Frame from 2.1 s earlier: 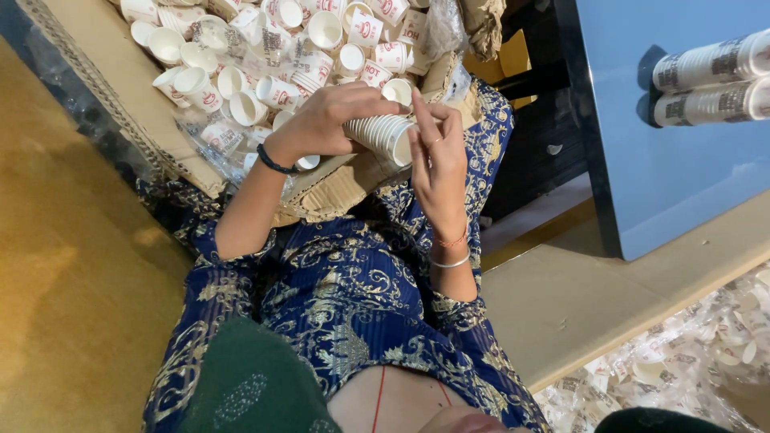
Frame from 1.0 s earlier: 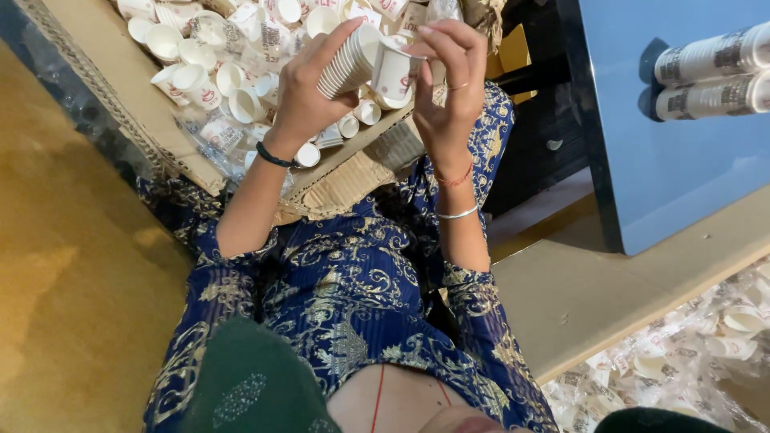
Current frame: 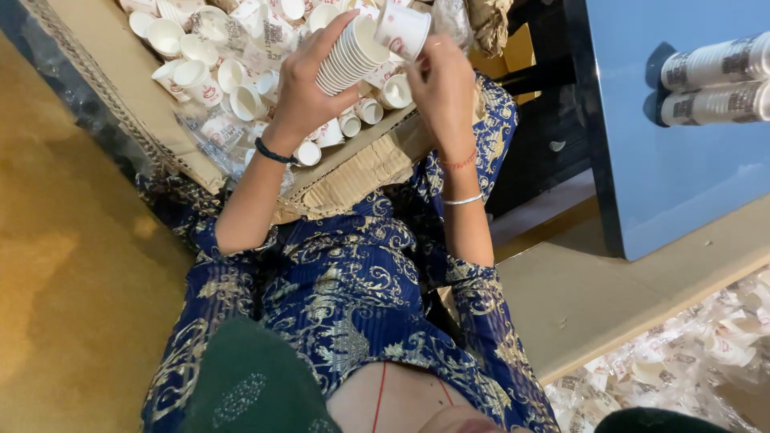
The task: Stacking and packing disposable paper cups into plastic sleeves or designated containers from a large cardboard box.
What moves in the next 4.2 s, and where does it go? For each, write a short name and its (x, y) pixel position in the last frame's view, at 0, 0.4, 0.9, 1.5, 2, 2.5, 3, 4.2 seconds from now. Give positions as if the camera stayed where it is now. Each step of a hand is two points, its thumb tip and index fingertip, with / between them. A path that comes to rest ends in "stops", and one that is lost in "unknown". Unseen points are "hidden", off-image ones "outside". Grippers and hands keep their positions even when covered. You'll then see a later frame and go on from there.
tall stack of paper cups: (345, 59) (340, 62) (357, 78) (368, 88) (364, 87) (365, 123) (399, 110) (425, 89)
few nested paper cups: (397, 90) (392, 87) (414, 51) (410, 76) (448, 49) hidden hidden hidden
left hand: (357, 81)/(352, 15) (352, 79)/(344, 15) (355, 102)/(369, 38) (365, 113)/(384, 54) (364, 113)/(382, 50) (365, 122)/(376, 100) (274, 13)/(295, 5) (322, 32)/(316, 38)
right hand: (411, 62)/(416, 53) (398, 88)/(401, 93) (438, 64)/(442, 63) (416, 96)/(417, 70) (447, 82)/(461, 68) (408, 110)/(388, 75) (435, 116)/(410, 79) (460, 110)/(451, 74)

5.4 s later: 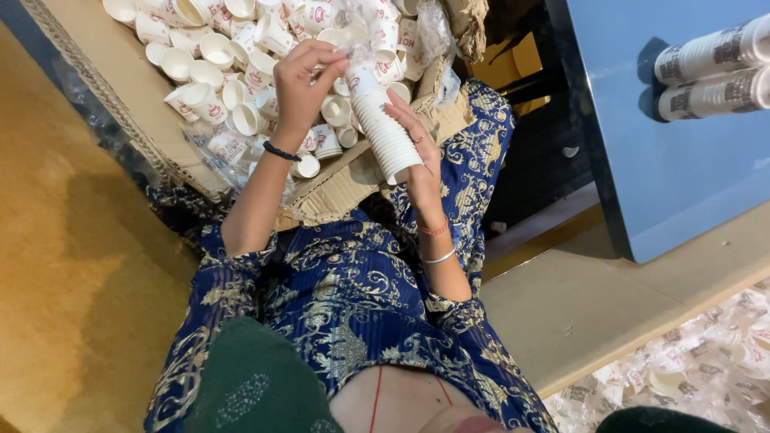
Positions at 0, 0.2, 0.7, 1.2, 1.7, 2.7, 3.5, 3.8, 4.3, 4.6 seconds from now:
tall stack of paper cups: (383, 123) (365, 151) (396, 117) (389, 109) (381, 106) (408, 111) (371, 113) (390, 106) (366, 110) (319, 88)
clear printed plastic sleeve: (355, 38) (358, 51) (355, 18) (379, 13) (381, 18) (391, 59) (366, 100) (392, 114) (370, 114) (325, 92)
left hand: (345, 66)/(345, 59) (338, 60)/(343, 55) (350, 75)/(352, 67) (347, 76)/(351, 66) (349, 71)/(350, 68) (393, 153)/(389, 151) (389, 138)/(371, 110) (393, 154)/(377, 104) (410, 159)/(316, 86) (389, 128)/(341, 81)
right hand: (402, 150)/(384, 110) (404, 154)/(373, 125) (414, 130)/(408, 91) (403, 147)/(403, 91) (386, 143)/(400, 88) (414, 139)/(424, 101) (385, 154)/(401, 137) (402, 155)/(416, 133) (411, 144)/(433, 132) (386, 171)/(398, 130)

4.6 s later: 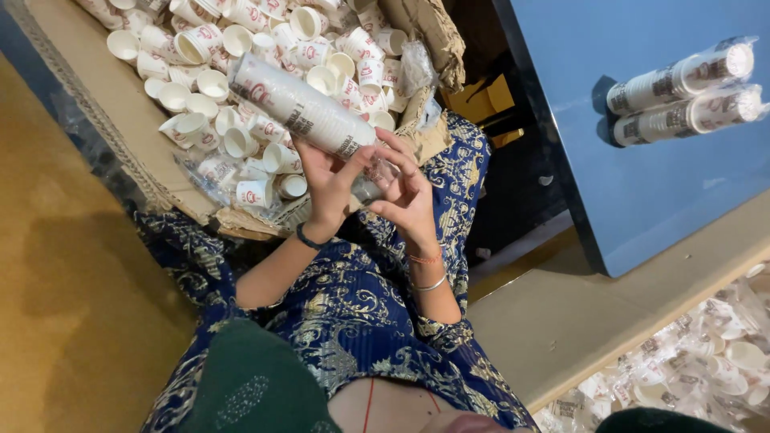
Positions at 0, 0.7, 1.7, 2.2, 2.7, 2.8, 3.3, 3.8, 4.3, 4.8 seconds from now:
tall stack of paper cups: (307, 114) (318, 115) (704, 130) (631, 111) stops
clear printed plastic sleeve: (312, 118) (318, 115) (708, 129) (634, 111) stops
few nested paper cups: hidden hidden hidden hidden hidden hidden hidden hidden (328, 128) (372, 132)
left hand: (371, 152)/(326, 112) (389, 164)/(340, 118) (409, 183)/(359, 113) (291, 112)/(255, 60) (254, 76)/(233, 53) (258, 76)/(239, 59) (302, 80)/(302, 84) (340, 87)/(345, 82) (351, 73)/(361, 70) (359, 102)/(338, 58)
right hand: (370, 190)/(379, 153) (385, 178)/(389, 161) (608, 138)/(645, 149) (610, 138)/(604, 152) (615, 151)/(610, 164) (613, 150)/(609, 164) (597, 135)/(585, 149) (360, 134)/(373, 105) (338, 144)/(336, 111) (379, 157)/(379, 145)

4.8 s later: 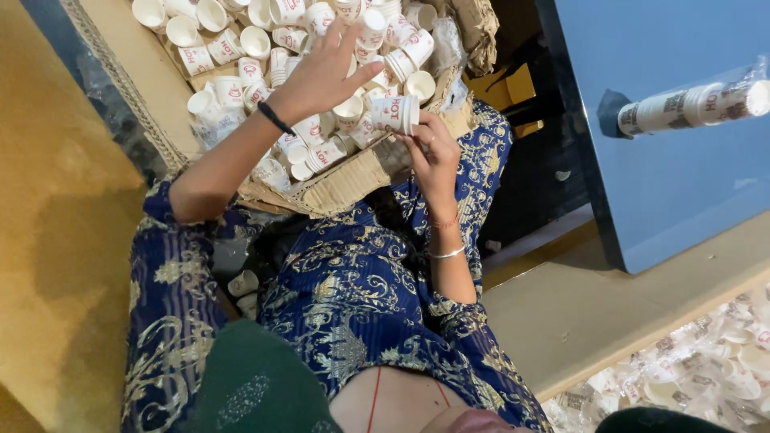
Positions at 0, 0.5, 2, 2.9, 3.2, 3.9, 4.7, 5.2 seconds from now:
short stack of paper cups: hidden (351, 141) (340, 125) (353, 161) (356, 163) (359, 132) (345, 142) (355, 152)
few nested paper cups: (395, 114) (410, 129) hidden hidden hidden hidden hidden hidden
few nested paper cups: hidden hidden hidden (399, 166) (400, 171) (403, 153) (405, 135) (403, 144)
left hand: (382, 81)/(363, 31) (376, 165)/(367, 99) (359, 133)/(345, 92) (373, 184)/(375, 140) (369, 186)/(382, 143) (368, 165)/(358, 107) (366, 152)/(350, 116) (373, 172)/(369, 130)
right hand: (399, 141)/(400, 129) (406, 145)/(407, 129) (358, 99)/(354, 85) (429, 159)/(420, 147) (426, 166)/(413, 152) (401, 137)/(402, 101) (423, 126)/(421, 118) (418, 136)/(414, 126)

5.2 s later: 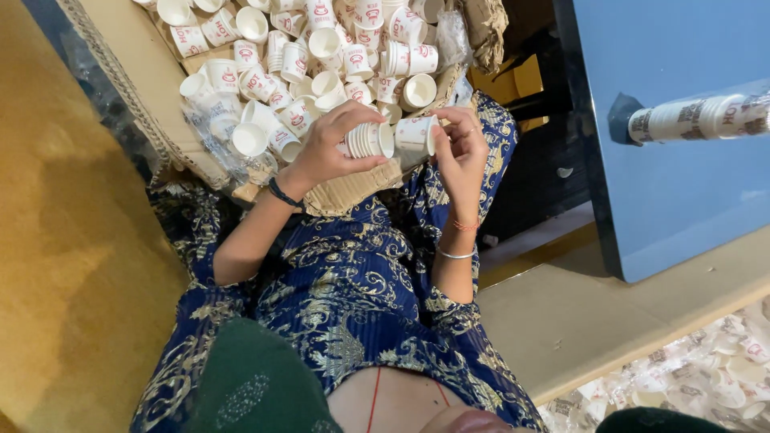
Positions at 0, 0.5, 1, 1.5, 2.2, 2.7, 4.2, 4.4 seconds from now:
short stack of paper cups: (367, 141) (367, 133) (363, 122) (368, 133) (368, 139) (364, 142) (363, 121) (363, 121)
few nested paper cups: (419, 91) (418, 91) (412, 105) (406, 122) (401, 129) (412, 130) hidden hidden
left hand: (385, 162)/(383, 119) (388, 149)/(379, 111) (384, 135)/(371, 106) (383, 149)/(387, 108) (383, 157)/(380, 116) (380, 158)/(380, 118) (381, 142)/(380, 95) (379, 138)/(371, 88)
right hand: (432, 127)/(428, 117) (409, 95)/(415, 89) (413, 77)/(414, 81) (415, 136)/(417, 110) (413, 147)/(418, 121) (423, 145)/(434, 119) (406, 76)/(406, 65) (403, 88)/(408, 82)

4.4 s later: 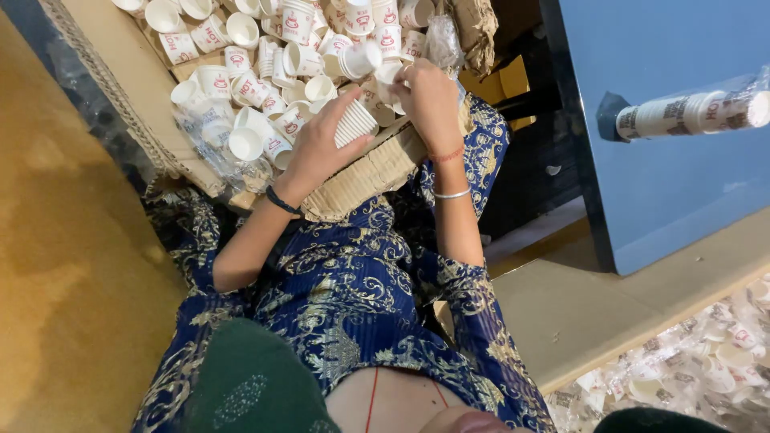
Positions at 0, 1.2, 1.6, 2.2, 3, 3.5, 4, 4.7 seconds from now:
short stack of paper cups: (354, 124) (357, 137) (378, 144) (379, 145) (372, 141) (358, 128) (350, 114) (346, 119)
few nested paper cups: (391, 79) (401, 90) (399, 138) (403, 141) hidden hidden hidden hidden
white paper cup with red print: hidden hidden hidden hidden hidden hidden (381, 90) (357, 94)
left hand: (370, 140)/(360, 91) (380, 152)/(361, 117) (382, 165)/(396, 115) (384, 165)/(400, 123) (383, 169)/(381, 107) (379, 141)/(365, 99) (370, 123)/(352, 83) (367, 127)/(341, 68)
right hand: (392, 90)/(398, 84) (410, 110)/(419, 104) (400, 161)/(407, 150) (402, 162)/(408, 150) (385, 150)/(396, 134) (401, 62)/(402, 55) (377, 91)/(380, 83) (376, 94)/(375, 92)

